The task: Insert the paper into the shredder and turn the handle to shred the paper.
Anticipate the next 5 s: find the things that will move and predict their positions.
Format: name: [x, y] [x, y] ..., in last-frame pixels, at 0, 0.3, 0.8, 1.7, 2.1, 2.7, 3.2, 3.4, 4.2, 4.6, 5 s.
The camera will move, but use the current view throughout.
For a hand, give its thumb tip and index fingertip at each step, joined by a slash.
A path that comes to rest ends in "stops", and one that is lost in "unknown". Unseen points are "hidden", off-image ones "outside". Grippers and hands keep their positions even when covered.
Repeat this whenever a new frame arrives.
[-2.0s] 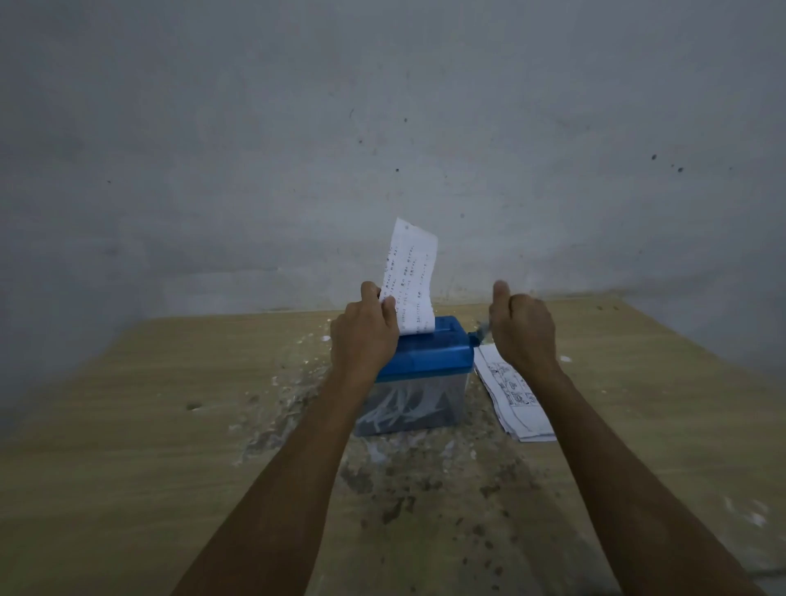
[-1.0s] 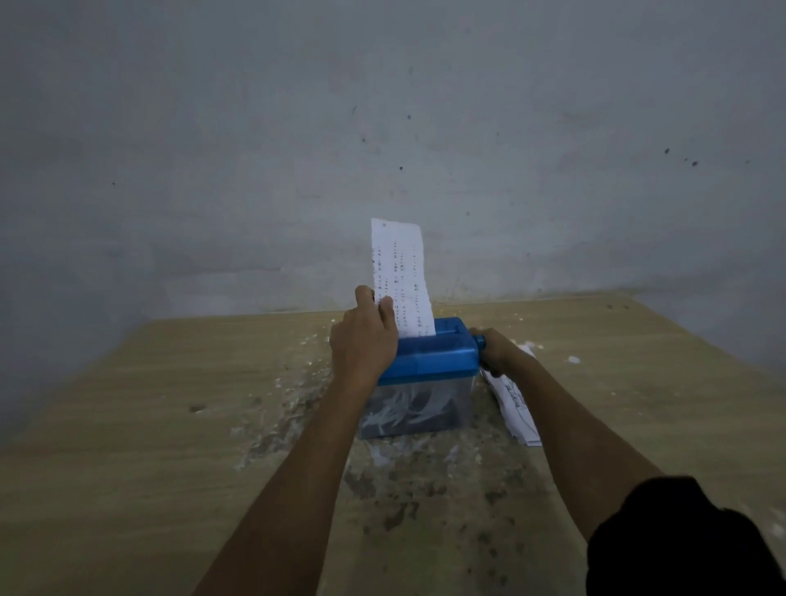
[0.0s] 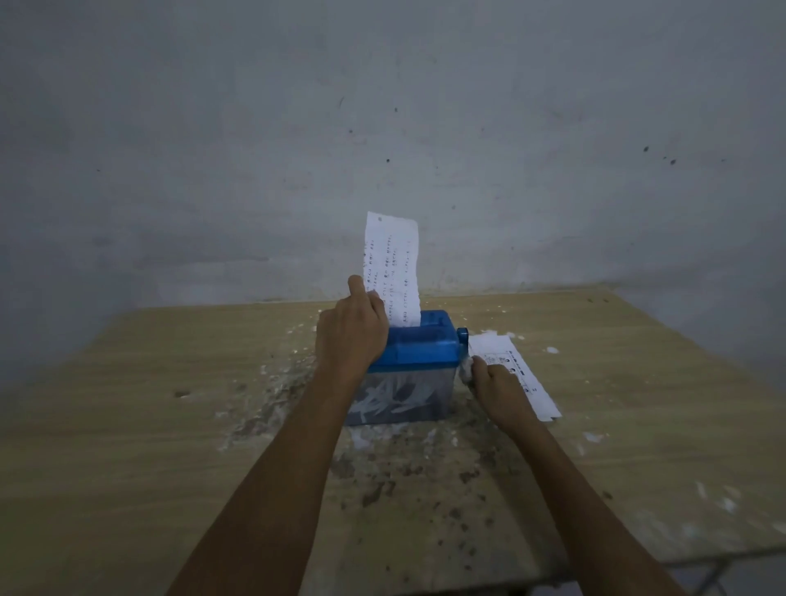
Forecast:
white paper strip with lines of text: [392, 269] [388, 267] [395, 270] [395, 274] [395, 280] [409, 288] [404, 297] stops
blue shredder's crank handle: [465, 361] [471, 349] [469, 358] [465, 311] [469, 337] [473, 362] [473, 362] [473, 362] [477, 319] [470, 309] [466, 308]
left hand: [370, 291]/[359, 288] [369, 289]/[357, 285] [382, 295]/[362, 285] [394, 299]/[365, 281] [393, 293]/[364, 288] [407, 296]/[370, 292] [424, 335]/[378, 302] stops
right hand: [470, 369]/[471, 380] [485, 349]/[479, 375] [485, 362]/[482, 392] [474, 272]/[458, 307] [464, 342]/[461, 343] [481, 367]/[477, 386] [485, 365]/[486, 391] [483, 364]/[480, 394] [493, 286]/[481, 321] [483, 273]/[468, 304] [473, 275]/[462, 305]

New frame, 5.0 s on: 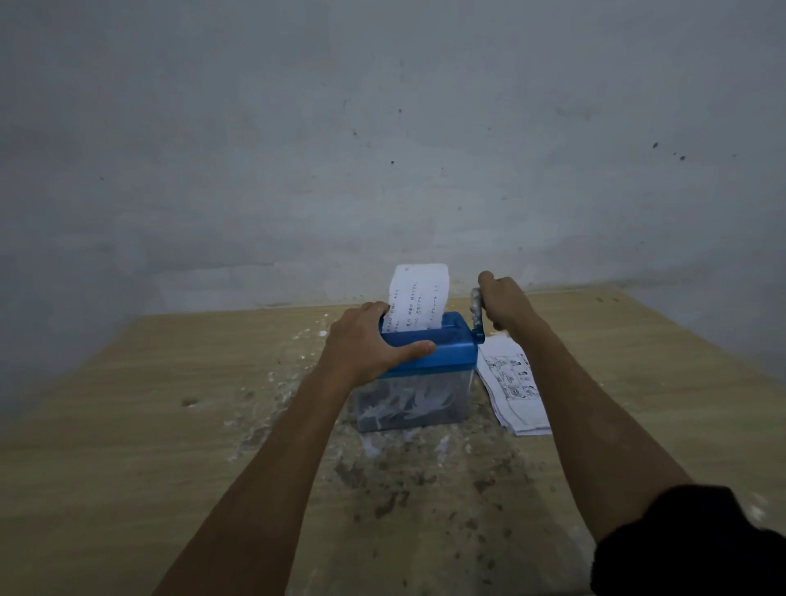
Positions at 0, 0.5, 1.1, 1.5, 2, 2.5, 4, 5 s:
blue shredder's crank handle: [476, 311] [481, 354] [489, 352] [486, 319] [477, 311] [481, 348] [478, 312] [490, 349]
right hand: [483, 277]/[472, 308] [484, 366]/[481, 373] [500, 354]/[492, 373] [500, 285]/[486, 316] [483, 274]/[472, 305] [486, 363]/[483, 370] [486, 276]/[472, 305] [503, 347]/[499, 368]

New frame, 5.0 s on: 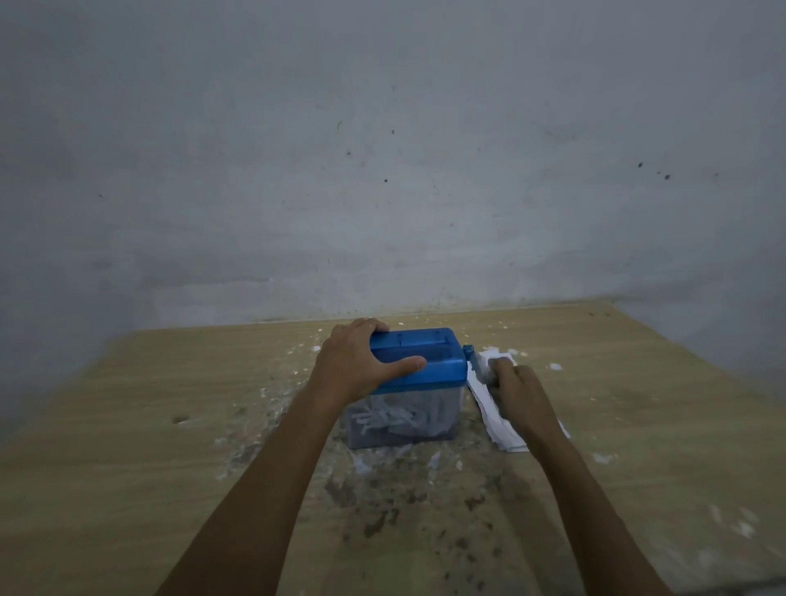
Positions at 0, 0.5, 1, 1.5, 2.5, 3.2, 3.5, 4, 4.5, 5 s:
white paper strip with printed pictures: [505, 403] [505, 403] [505, 403] [505, 403] [505, 403] [505, 403] [522, 396] [524, 400] [520, 398] [516, 398]
blue shredder's crank handle: [480, 365] [468, 328] [472, 371] [482, 356] [474, 381] stops
right hand: [493, 363]/[488, 384] [478, 292]/[467, 323] [481, 381]/[479, 396] [496, 342]/[495, 366] [486, 388]/[485, 392] [518, 408]/[553, 408] [532, 410]/[549, 404] [540, 401]/[545, 410] [549, 398]/[549, 403] [553, 404]/[536, 413]

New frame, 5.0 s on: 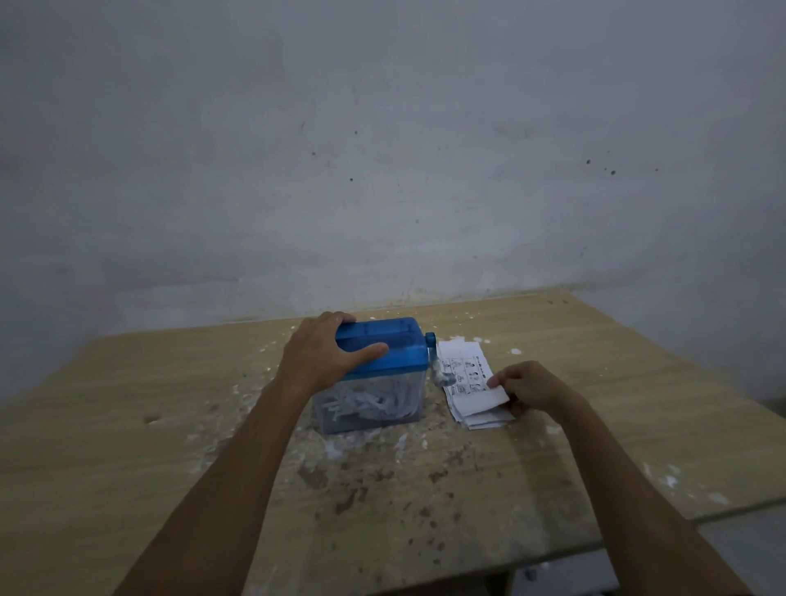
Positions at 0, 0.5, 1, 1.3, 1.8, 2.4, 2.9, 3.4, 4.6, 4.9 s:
white paper strip with printed pictures: [470, 377] [475, 381] [473, 377] [473, 378] [472, 377] [470, 377] [472, 369] [473, 319] [355, 272] [354, 278]
white paper strip with sparse print: hidden hidden hidden hidden hidden hidden [480, 397] [464, 408] stops
left hand: [385, 343]/[355, 322] [384, 344]/[354, 321] [384, 344]/[354, 321] [384, 343]/[354, 322] [384, 343]/[354, 322] [384, 344]/[355, 321] [384, 342]/[358, 319] [412, 319]/[395, 297] [335, 256]/[342, 254] [342, 279]/[341, 279]
right hand: [511, 384]/[495, 393] [478, 402]/[486, 395] [453, 412]/[462, 394] [455, 405]/[466, 398] [465, 396]/[466, 396] [465, 388]/[477, 412] [491, 353]/[498, 365] [469, 256]/[465, 260] [442, 379]/[442, 369] [448, 384]/[444, 375]

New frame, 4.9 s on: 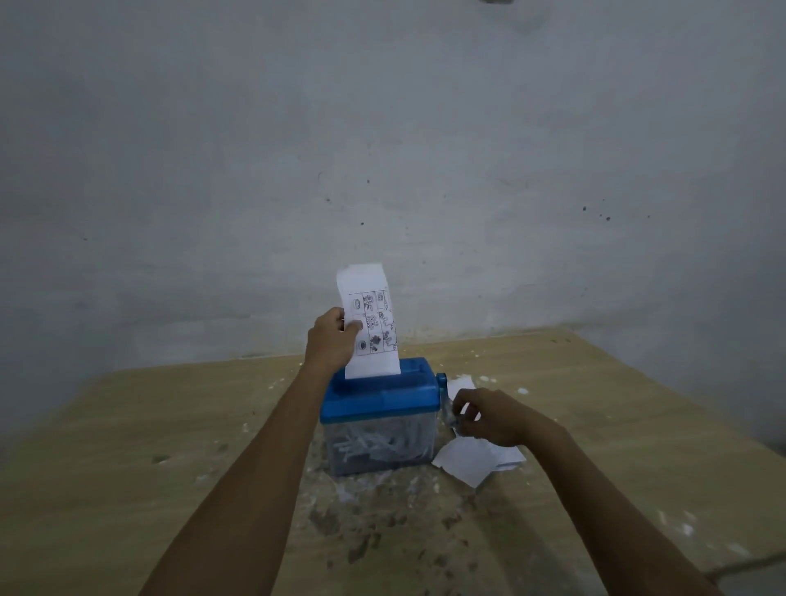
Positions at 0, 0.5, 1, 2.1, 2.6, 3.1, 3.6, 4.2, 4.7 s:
white paper strip with printed pictures: [370, 321] [375, 321] [384, 325] [375, 320] [375, 315] [375, 317] [387, 329] [379, 345] [379, 345]
blue shredder's crank handle: [448, 407] [448, 406] [449, 405] [445, 361] [442, 368] [450, 399] [450, 397] [450, 403] [456, 394]
left hand: [356, 319]/[354, 320] [356, 312]/[356, 317] [364, 334]/[360, 339] [364, 330]/[359, 336] [364, 326]/[360, 329] [365, 327]/[362, 332] [382, 333]/[367, 336] [403, 388]/[380, 352] [403, 391]/[378, 357]
right hand: [459, 425]/[455, 415] [450, 429]/[452, 426] [450, 427]/[455, 425] [455, 321]/[455, 343] [442, 336]/[443, 358] [455, 411]/[453, 407] [453, 397]/[456, 399] [455, 411]/[456, 406] [467, 390]/[464, 419]

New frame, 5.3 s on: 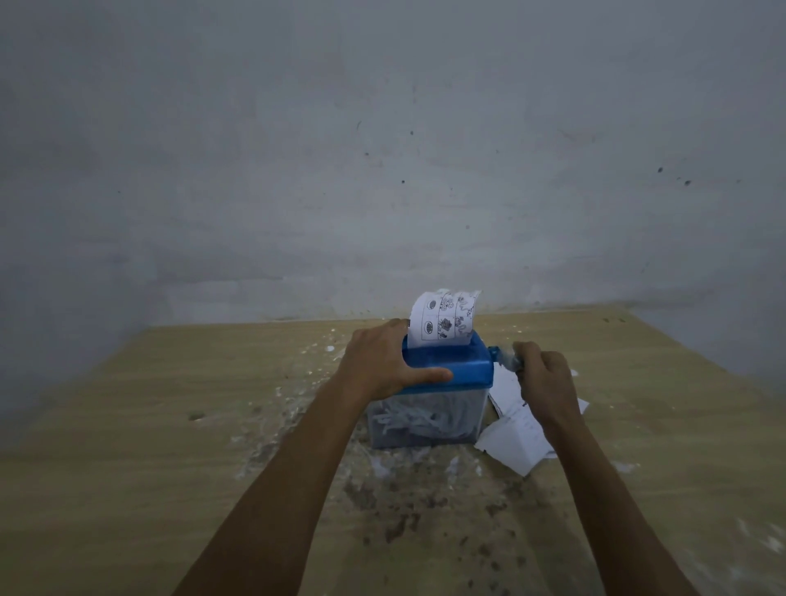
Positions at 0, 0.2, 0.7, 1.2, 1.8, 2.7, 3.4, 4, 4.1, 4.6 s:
blue shredder's crank handle: [506, 359] [505, 348] [491, 329] [495, 355] [497, 381] [504, 334] [492, 345] [495, 373] [496, 377] [507, 357]
left hand: [449, 369]/[416, 332] [450, 366]/[415, 332] [449, 367]/[417, 328] [448, 367]/[423, 324] [446, 369]/[421, 327] [427, 372]/[410, 327] [430, 372]/[411, 322] [443, 369]/[414, 327] stops
right hand: [516, 342]/[513, 372] [520, 322]/[515, 351] [500, 288]/[492, 319] [487, 364]/[484, 366] [506, 399]/[508, 396] [518, 306]/[510, 338] [490, 307]/[487, 333] [498, 383]/[498, 386] [502, 390]/[502, 386] [521, 345]/[515, 373]

